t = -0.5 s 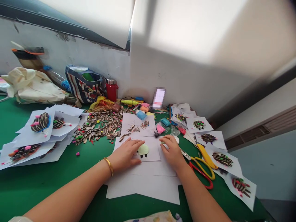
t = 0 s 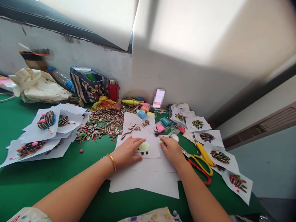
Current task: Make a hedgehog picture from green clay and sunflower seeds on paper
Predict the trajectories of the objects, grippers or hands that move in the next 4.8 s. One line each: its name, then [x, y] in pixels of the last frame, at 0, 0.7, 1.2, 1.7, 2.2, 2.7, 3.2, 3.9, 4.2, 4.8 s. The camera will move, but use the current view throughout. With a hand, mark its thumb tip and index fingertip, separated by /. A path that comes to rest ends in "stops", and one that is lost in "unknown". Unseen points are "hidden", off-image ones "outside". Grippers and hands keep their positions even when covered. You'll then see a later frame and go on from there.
left hand: [141, 158]/[147, 140] [141, 159]/[147, 140] [141, 159]/[147, 140] [141, 159]/[147, 140] [140, 158]/[147, 139] [141, 158]/[147, 139] [141, 157]/[144, 141] [142, 155]/[144, 139] [126, 130]/[125, 126] [123, 116]/[121, 117]
right hand: [162, 143]/[159, 138] [164, 150]/[166, 146] [170, 145]/[170, 146] [161, 142]/[162, 138] [164, 139]/[160, 137] [162, 142]/[159, 140] [155, 143]/[148, 139] [154, 148]/[145, 141] [156, 146]/[147, 139] [156, 146]/[148, 138]

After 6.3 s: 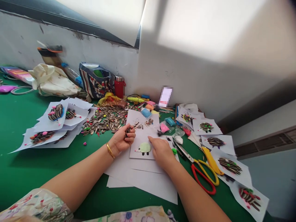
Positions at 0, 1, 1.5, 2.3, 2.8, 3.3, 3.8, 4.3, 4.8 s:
handful of sunflower seeds: [128, 131] [134, 141] [132, 136] [130, 136] [131, 136] [131, 136] [131, 136] [135, 141] [137, 147]
single sunflower seed: hidden [141, 135] [143, 140] [143, 145] [140, 148] [140, 149] [140, 149] hidden hidden
left hand: [131, 125]/[131, 127] [141, 133]/[137, 140] [135, 129]/[134, 135] [135, 129]/[133, 134] [135, 129]/[134, 134] [136, 129]/[134, 133] [136, 129]/[134, 133] [140, 136]/[141, 139] [144, 142]/[142, 145]
right hand: [155, 148]/[148, 137] [145, 139]/[144, 136] [147, 140]/[146, 141] [146, 146]/[144, 144] [144, 147]/[142, 149] [144, 147]/[141, 149] [144, 148]/[142, 149] [147, 143]/[143, 139] [145, 146]/[141, 144]

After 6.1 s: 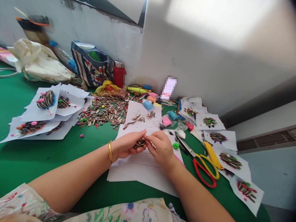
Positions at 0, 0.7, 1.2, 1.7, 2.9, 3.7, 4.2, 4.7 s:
handful of sunflower seeds: [140, 143] [135, 133] hidden hidden [137, 139] [139, 144] [136, 142] hidden
left hand: [148, 129]/[147, 142] [143, 126]/[140, 131] [139, 137]/[142, 140] [137, 143]/[142, 144] [142, 124]/[147, 135] [146, 128]/[147, 142] [149, 135]/[143, 139] [140, 135]/[142, 136]

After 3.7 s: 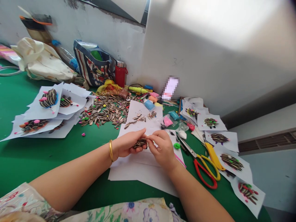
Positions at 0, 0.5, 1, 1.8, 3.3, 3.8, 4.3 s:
handful of sunflower seeds: [140, 143] [138, 141] hidden hidden [138, 144] [139, 139] [136, 134]
single sunflower seed: hidden hidden hidden hidden hidden [150, 134] [147, 143]
left hand: [148, 128]/[148, 141] [151, 135]/[144, 139] [141, 135]/[143, 135] [139, 142]/[143, 142] [146, 125]/[145, 143] [147, 127]/[147, 138] [144, 126]/[142, 132]
right hand: [149, 139]/[146, 138] [148, 140]/[150, 136] [152, 135]/[149, 136] [149, 136]/[146, 138] [145, 141]/[141, 137] [154, 136]/[151, 135] [152, 144]/[148, 145]

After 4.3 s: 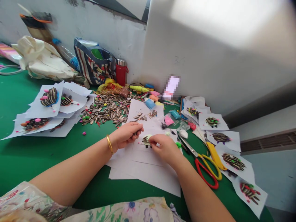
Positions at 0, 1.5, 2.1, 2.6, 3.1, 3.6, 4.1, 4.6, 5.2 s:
handful of sunflower seeds: [137, 133] hidden hidden hidden [140, 145] [140, 144] hidden hidden hidden
left hand: [144, 125]/[143, 131] [142, 147]/[146, 148] [142, 149]/[142, 152] [150, 136]/[147, 143] [148, 125]/[147, 146] [153, 135]/[147, 141] [146, 130]/[146, 134] [141, 134]/[145, 135] [141, 137]/[146, 137]
right hand: [152, 143]/[148, 144] [151, 142]/[150, 144] [150, 142]/[149, 144] [149, 141]/[154, 143] [150, 141]/[145, 137] [152, 139]/[151, 140] [155, 134]/[154, 136] [151, 134]/[149, 137] [150, 135]/[148, 137]

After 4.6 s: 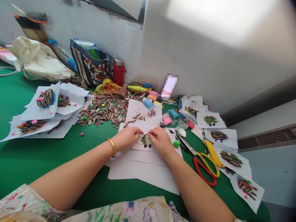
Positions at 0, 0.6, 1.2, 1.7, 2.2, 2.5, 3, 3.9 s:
left hand: [139, 134]/[144, 135] [140, 137]/[144, 137] [141, 136]/[144, 137] [144, 122]/[147, 139] [148, 133]/[144, 139] [149, 133]/[145, 138] [144, 131]/[144, 133] [142, 136]/[146, 135]
right hand: [149, 134]/[147, 136] [148, 134]/[146, 136] [148, 134]/[146, 135] [145, 139]/[140, 134] [151, 135]/[149, 138] [149, 137]/[147, 134] [153, 132]/[149, 131] [150, 133]/[146, 134]

